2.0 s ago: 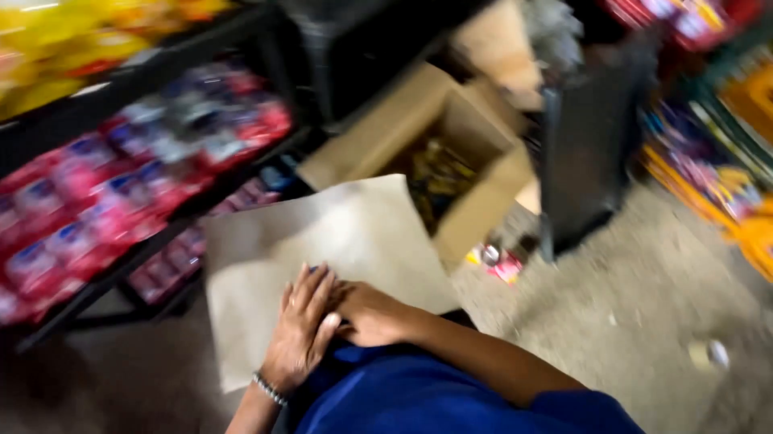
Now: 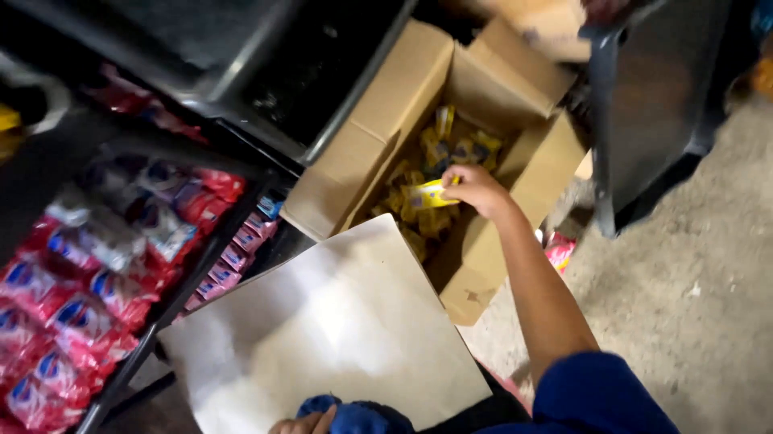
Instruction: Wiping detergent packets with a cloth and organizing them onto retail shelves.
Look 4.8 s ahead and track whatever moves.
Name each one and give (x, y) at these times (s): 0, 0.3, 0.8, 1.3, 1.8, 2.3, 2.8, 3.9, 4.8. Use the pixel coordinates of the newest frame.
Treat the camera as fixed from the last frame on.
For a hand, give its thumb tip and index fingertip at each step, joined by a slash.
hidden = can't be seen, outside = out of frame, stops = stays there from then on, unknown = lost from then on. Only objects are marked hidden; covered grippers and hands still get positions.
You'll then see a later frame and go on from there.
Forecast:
blue cloth: (353, 417) outside outside outside outside (244, 415) outside (307, 370) (284, 416)
yellow soap packet: (435, 193) (417, 232) (244, 427) (259, 396) (274, 394) (288, 393) (276, 398) (271, 411) (290, 402)
left hand: (334, 421)/(334, 413) outside/(330, 408) outside/(231, 377) (212, 404)/(228, 362) (243, 382)/(262, 351) (254, 383)/(284, 354) (257, 407)/(276, 369) (243, 410)/(252, 380) (297, 403)/(287, 380)
right hand: (447, 195)/(445, 190) (454, 243)/(465, 231) outside outside outside (231, 387)/(232, 376) outside (296, 349)/(287, 319) (284, 381)/(271, 368)

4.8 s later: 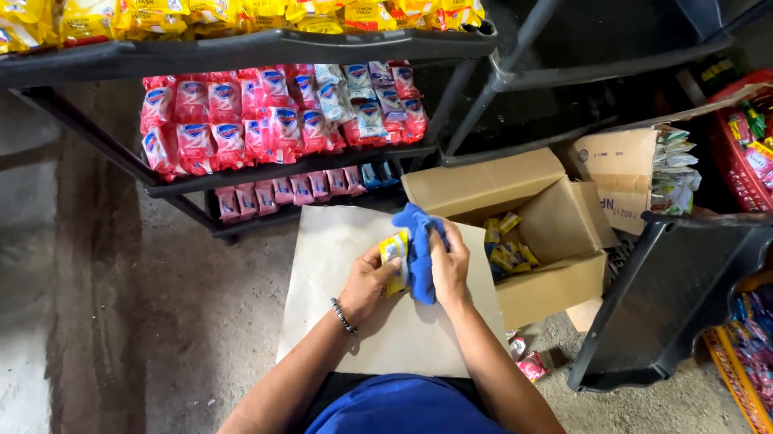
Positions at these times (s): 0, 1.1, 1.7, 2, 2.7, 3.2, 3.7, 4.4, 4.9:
blue cloth: (419, 247) (401, 275) (395, 252) (391, 242) (393, 254) (420, 242) (408, 248) (439, 237) (426, 242)
yellow soap packet: (394, 260) (382, 258) (384, 279) (380, 276) (377, 256) (395, 270) (399, 281) (399, 266) (400, 270)
left hand: (401, 263)/(403, 246) (372, 238)/(374, 232) (354, 234)/(395, 232) (360, 236)/(393, 240) (368, 239)/(384, 243) (407, 268)/(401, 252) (413, 278)/(408, 266) (409, 269)/(406, 252) (409, 272)/(407, 252)
right hand: (426, 232)/(424, 220) (388, 265)/(391, 245) (385, 236)/(390, 219) (385, 232)/(388, 223) (386, 247)/(385, 237) (425, 223)/(413, 219) (398, 240)/(401, 231) (448, 216)/(442, 210) (431, 229)/(434, 220)

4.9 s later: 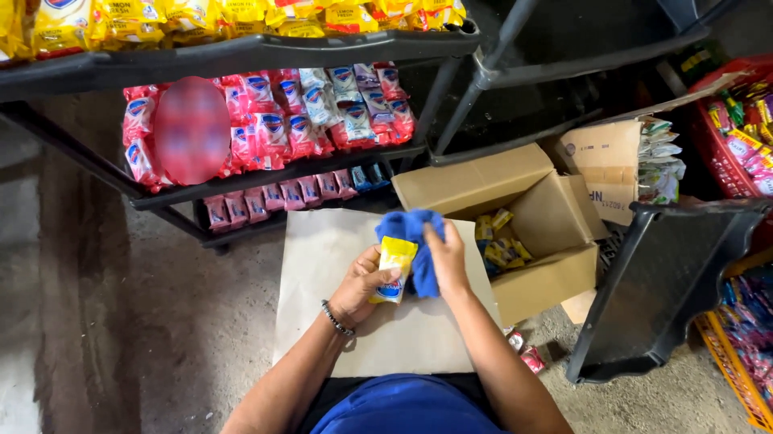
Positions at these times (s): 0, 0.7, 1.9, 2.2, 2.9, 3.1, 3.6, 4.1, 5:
blue cloth: (417, 241) (412, 248) (437, 243) (428, 259) (460, 235) (396, 256) (405, 252) (446, 239) (444, 239)
yellow soap packet: (393, 270) (388, 269) (396, 252) (402, 294) (401, 275) (392, 300) (392, 288) (395, 272) (394, 266)
left hand: (402, 272)/(398, 251) (400, 267)/(397, 247) (393, 263)/(381, 237) (395, 270)/(406, 272) (406, 282)/(409, 249) (402, 291)/(409, 271) (409, 284)/(396, 238) (402, 277)/(392, 241) (396, 262)/(395, 246)
right hand: (421, 228)/(424, 219) (404, 248)/(415, 225) (428, 249)/(439, 219) (435, 269)/(424, 236) (449, 246)/(456, 234) (396, 274)/(400, 226) (400, 252)/(406, 230) (454, 215)/(458, 211) (452, 219)/(462, 207)

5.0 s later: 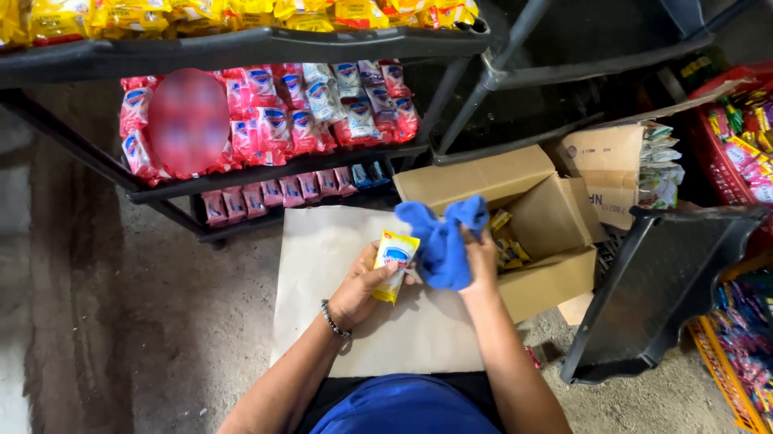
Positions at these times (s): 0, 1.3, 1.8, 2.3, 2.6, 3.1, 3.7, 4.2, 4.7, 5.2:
blue cloth: (442, 239) (404, 282) (404, 282) hidden hidden hidden hidden hidden hidden (428, 312)
yellow soap packet: (393, 265) (227, 67) outside outside outside outside outside outside outside outside
left hand: (394, 261)/(393, 245) (234, 53)/(204, 39) outside outside outside outside outside outside (151, 37)/outside (413, 298)/(407, 263)

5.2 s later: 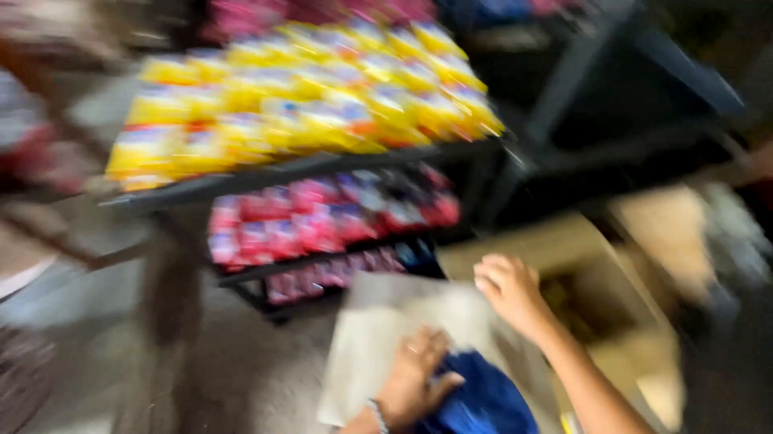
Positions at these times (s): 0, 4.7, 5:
blue cloth: (477, 395) (488, 433) (488, 433)
right hand: (482, 285)/(478, 273) (517, 337)/(515, 335) (543, 326)/(537, 323)

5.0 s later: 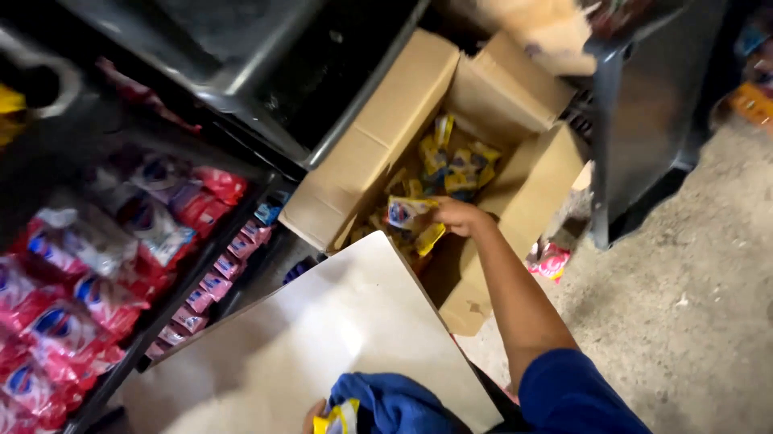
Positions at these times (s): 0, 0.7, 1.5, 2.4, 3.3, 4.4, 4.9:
blue cloth: (393, 405) (393, 405) (393, 405) outside (245, 350) (275, 383) (299, 307)
strip of yellow soap packets: (414, 219) outside outside outside outside outside outside
yellow soap packet: (337, 420) outside hidden hidden hidden hidden hidden
left hand: (339, 410)/(327, 392) outside outside outside outside/(266, 420) outside outside
right hand: (422, 216)/(418, 207) outside outside outside outside outside (263, 419)/(271, 380)

